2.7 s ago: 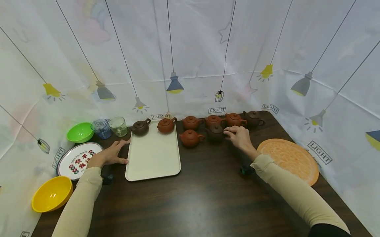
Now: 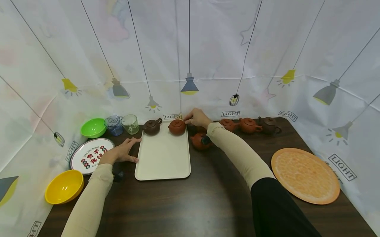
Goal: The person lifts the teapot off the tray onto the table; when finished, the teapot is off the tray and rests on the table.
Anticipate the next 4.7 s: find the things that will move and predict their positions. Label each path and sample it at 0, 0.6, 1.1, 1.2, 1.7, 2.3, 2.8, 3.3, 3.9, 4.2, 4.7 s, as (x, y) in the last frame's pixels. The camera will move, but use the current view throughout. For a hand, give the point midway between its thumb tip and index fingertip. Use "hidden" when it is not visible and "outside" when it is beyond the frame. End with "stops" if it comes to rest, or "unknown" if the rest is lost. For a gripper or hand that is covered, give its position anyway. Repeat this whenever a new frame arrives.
red-brown clay teapot: (177, 127) (176, 124) (186, 122) (190, 123) (229, 128) (256, 133) (252, 140) stops
right hand: (192, 122) (192, 120) (202, 118) (206, 119) (246, 126) (272, 134) (268, 138) (267, 138) (252, 123) (218, 119) (180, 118)

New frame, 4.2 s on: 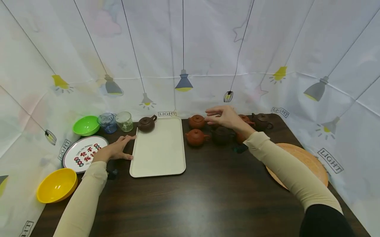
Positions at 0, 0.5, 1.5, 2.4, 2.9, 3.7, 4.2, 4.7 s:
dark purple-brown clay teapot: (146, 124) (146, 124) (146, 125) (147, 120) (167, 121) (221, 122) (259, 124) (272, 133)
right hand: (212, 116) (174, 115) (160, 119) (163, 116) (184, 116) (236, 119) (274, 124) (288, 132)

